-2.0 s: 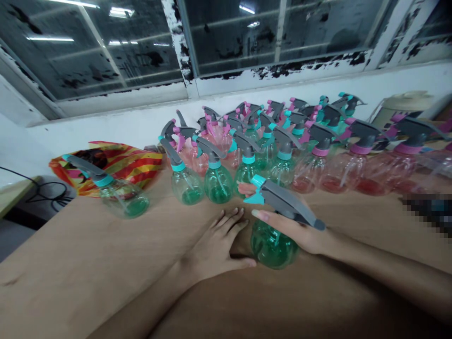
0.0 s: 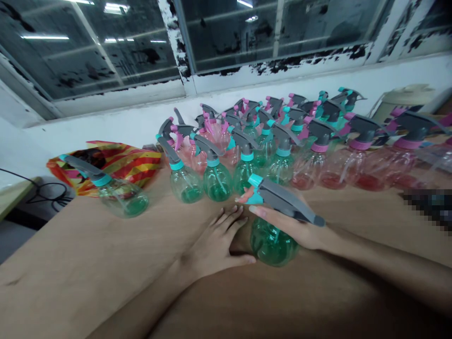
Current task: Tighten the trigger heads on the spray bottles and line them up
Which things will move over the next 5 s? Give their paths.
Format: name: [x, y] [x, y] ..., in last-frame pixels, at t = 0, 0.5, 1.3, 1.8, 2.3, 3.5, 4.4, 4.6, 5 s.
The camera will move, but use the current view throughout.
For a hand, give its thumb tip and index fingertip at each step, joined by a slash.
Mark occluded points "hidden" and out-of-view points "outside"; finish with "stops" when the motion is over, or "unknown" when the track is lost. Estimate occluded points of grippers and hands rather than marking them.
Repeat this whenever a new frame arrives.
green spray bottle with grey trigger head: [274, 227] [275, 227] [274, 226] [276, 228] [274, 229] [153, 204] [150, 190] stops
green spray bottle with grey trigger head: [183, 177] [183, 177] [183, 177] [183, 177] [183, 177] [183, 177] [184, 186] [184, 198] [206, 247]
left hand: [257, 265]/[247, 216] [257, 265]/[248, 216] [258, 265]/[250, 215] [257, 264]/[251, 214] [263, 279]/[252, 220] [157, 218]/[139, 198] [152, 209]/[133, 191] [155, 228]/[142, 210] [215, 284]/[201, 230]
right hand: [253, 211]/[244, 204] [252, 211]/[247, 207] [253, 212]/[242, 200] [255, 213]/[256, 214] [266, 232]/[249, 193] [178, 188]/[190, 171] [169, 185]/[183, 177] [168, 199]/[185, 188] [186, 263]/[206, 233]

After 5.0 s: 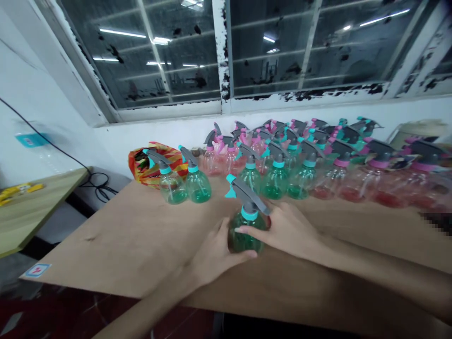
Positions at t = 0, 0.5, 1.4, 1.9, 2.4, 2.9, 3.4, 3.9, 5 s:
green spray bottle with grey trigger head: [248, 224] [308, 231] [306, 210] stops
left hand: [255, 252]/[241, 214] [322, 280]/[294, 215] [279, 247]/[273, 208] [278, 244]/[270, 210] [277, 244]/[269, 210] [277, 242]/[271, 208] stops
right hand: [240, 227]/[249, 213] [296, 211]/[287, 196] [293, 196]/[293, 199] [291, 199]/[288, 195] [291, 199]/[283, 190] [291, 195]/[291, 197] [291, 197]/[290, 197] [291, 197]/[282, 187] [293, 196]/[295, 201]

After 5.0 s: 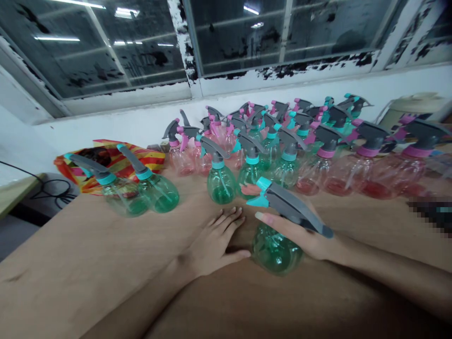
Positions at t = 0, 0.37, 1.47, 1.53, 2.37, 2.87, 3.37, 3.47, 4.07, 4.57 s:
green spray bottle with grey trigger head: [279, 234] [280, 234] [279, 233] [279, 233] [279, 236] [279, 238] [205, 223] [193, 212] [187, 187] [187, 183]
left hand: [251, 257]/[247, 218] [251, 256]/[246, 218] [250, 255]/[247, 216] [250, 255]/[246, 217] [251, 256]/[245, 218] [249, 258]/[242, 222] [181, 274]/[184, 242] [171, 276]/[174, 244] [165, 278]/[169, 247] [166, 277]/[168, 245]
right hand: [260, 215]/[264, 220] [258, 216]/[251, 203] [259, 215]/[253, 205] [259, 215]/[250, 201] unknown

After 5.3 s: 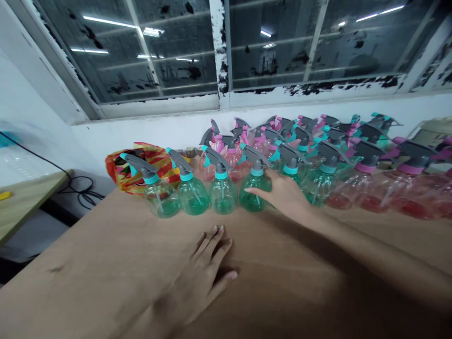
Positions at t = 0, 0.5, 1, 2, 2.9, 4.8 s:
green spray bottle with grey trigger head: [256, 184] [271, 211] [355, 275] [349, 241] [355, 241] [338, 243]
left hand: [235, 275]/[232, 242] [263, 264]/[245, 215] [357, 326]/[323, 243] [286, 256]/[275, 222] stops
right hand: [248, 188]/[262, 173] [264, 219]/[281, 201] [375, 293]/[335, 225] [328, 214]/[316, 222] [328, 222]/[309, 204] [317, 221]/[300, 205]

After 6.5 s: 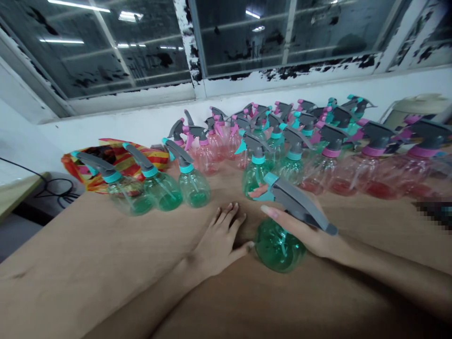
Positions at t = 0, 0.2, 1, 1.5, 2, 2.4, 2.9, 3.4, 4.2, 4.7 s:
green spray bottle with grey trigger head: [281, 232] [282, 232] [283, 228] [284, 229] [287, 231] [287, 235] [269, 226] [226, 191] [224, 177] [224, 177]
left hand: [254, 246]/[246, 215] [254, 246]/[247, 215] [253, 245]/[245, 215] [253, 246]/[244, 215] [252, 244]/[245, 215] [252, 243]/[245, 214] [247, 245]/[240, 219] [209, 264]/[209, 235] [209, 265]/[209, 236] [205, 268]/[206, 239]
right hand: [264, 210]/[257, 199] [263, 210]/[261, 206] [264, 208]/[259, 189] [267, 204]/[263, 206] [265, 213]/[257, 194] [276, 243]/[273, 194] [271, 239]/[274, 204] [220, 197]/[234, 177] [240, 187]/[246, 166] [248, 171]/[263, 158]

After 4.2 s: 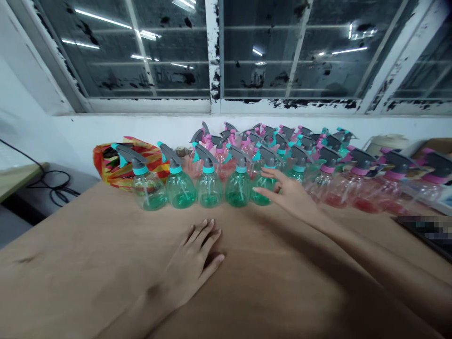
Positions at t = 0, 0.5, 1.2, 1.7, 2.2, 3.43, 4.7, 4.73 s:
green spray bottle with grey trigger head: [266, 180] [266, 179] [287, 204] [303, 210] [303, 211] hidden [312, 214] [312, 214]
left hand: [223, 257]/[222, 232] [220, 260]/[220, 234] [258, 225]/[258, 213] [261, 207]/[259, 193] [286, 227]/[276, 204] [279, 244]/[271, 212] [275, 243]/[270, 216] [275, 243]/[270, 216]
right hand: [257, 187]/[261, 171] [262, 176]/[272, 168] [284, 204]/[295, 192] [301, 211]/[312, 200] [303, 214]/[311, 201] unknown

